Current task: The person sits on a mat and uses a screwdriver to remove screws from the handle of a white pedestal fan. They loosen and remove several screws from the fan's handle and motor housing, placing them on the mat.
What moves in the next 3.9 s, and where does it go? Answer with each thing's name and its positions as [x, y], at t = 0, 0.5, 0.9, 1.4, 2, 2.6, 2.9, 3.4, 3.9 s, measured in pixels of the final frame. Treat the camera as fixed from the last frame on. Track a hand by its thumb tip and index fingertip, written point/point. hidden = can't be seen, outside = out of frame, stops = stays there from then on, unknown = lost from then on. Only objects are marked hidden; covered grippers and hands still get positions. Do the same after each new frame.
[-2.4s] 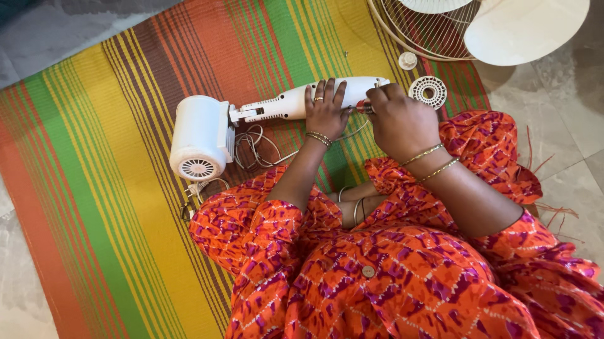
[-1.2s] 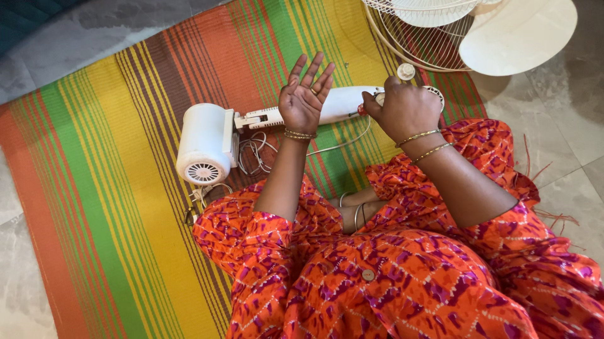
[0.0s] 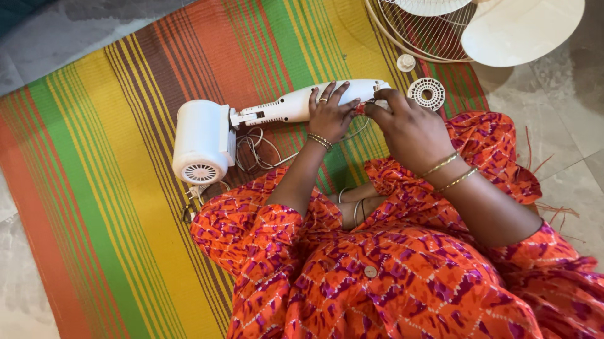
white fan body with motor housing: [280, 109] [278, 111] [279, 110] [279, 109] [280, 111] [281, 111] [282, 111] [282, 113] [293, 116]
screwdriver with flag-pattern handle: [361, 108] [367, 107] [361, 110] [371, 111] [363, 118] [366, 119] [365, 121] [411, 92] [393, 47]
left hand: [356, 113]/[358, 104] [353, 115]/[357, 104] [355, 116]/[357, 104] [345, 116]/[357, 103] [346, 115]/[357, 104] [355, 119]/[356, 101] [351, 122]/[351, 85] [346, 121]/[345, 77] [345, 125]/[339, 90]
right hand: [381, 123]/[370, 107] [360, 112]/[392, 101] [379, 118]/[367, 107] [361, 120]/[402, 111] [362, 132]/[388, 117] [382, 134]/[373, 114] [372, 137]/[383, 122] [438, 93]/[469, 82] [436, 50]/[435, 46]

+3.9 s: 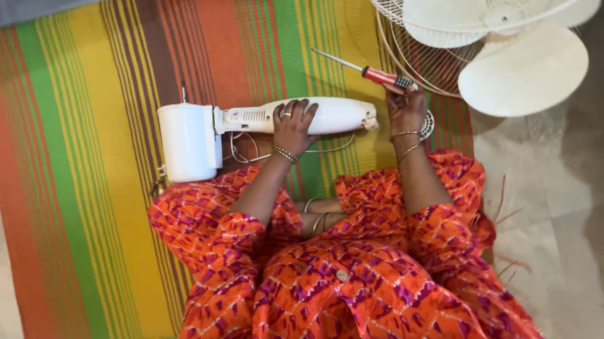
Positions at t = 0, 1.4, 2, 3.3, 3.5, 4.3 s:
screwdriver with flag-pattern handle: [372, 74] [350, 56] stops
left hand: [317, 138]/[315, 103] [252, 130]/[253, 106] [255, 130]/[252, 113] [253, 127]/[246, 107] [254, 128]/[244, 106] [262, 126]/[251, 107]
right hand: [411, 86]/[411, 82] [376, 100]/[378, 97] [378, 100]/[380, 90] [364, 58]/[363, 53] [359, 62]/[360, 56] [365, 53]/[372, 55]

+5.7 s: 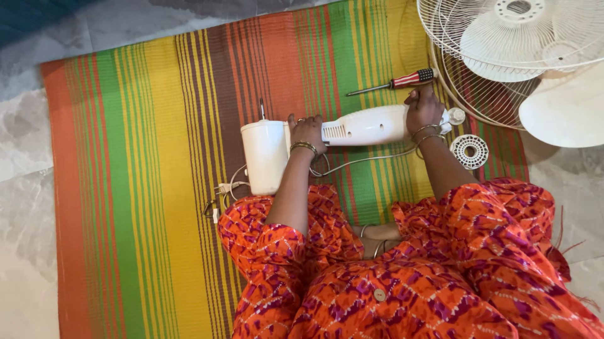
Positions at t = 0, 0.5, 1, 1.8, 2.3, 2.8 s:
small metal screw: hidden hidden [364, 128] [357, 133] [349, 130] hidden
left hand: [323, 147]/[320, 126] [328, 142]/[334, 119] [328, 143]/[333, 120] [329, 149]/[332, 132] [319, 151]/[328, 128] [324, 155]/[332, 135]
right hand: [415, 95]/[416, 93] [410, 88]/[408, 90] [367, 129]/[370, 127] [360, 136]/[362, 133] [353, 135]/[356, 129] [349, 136]/[350, 132]

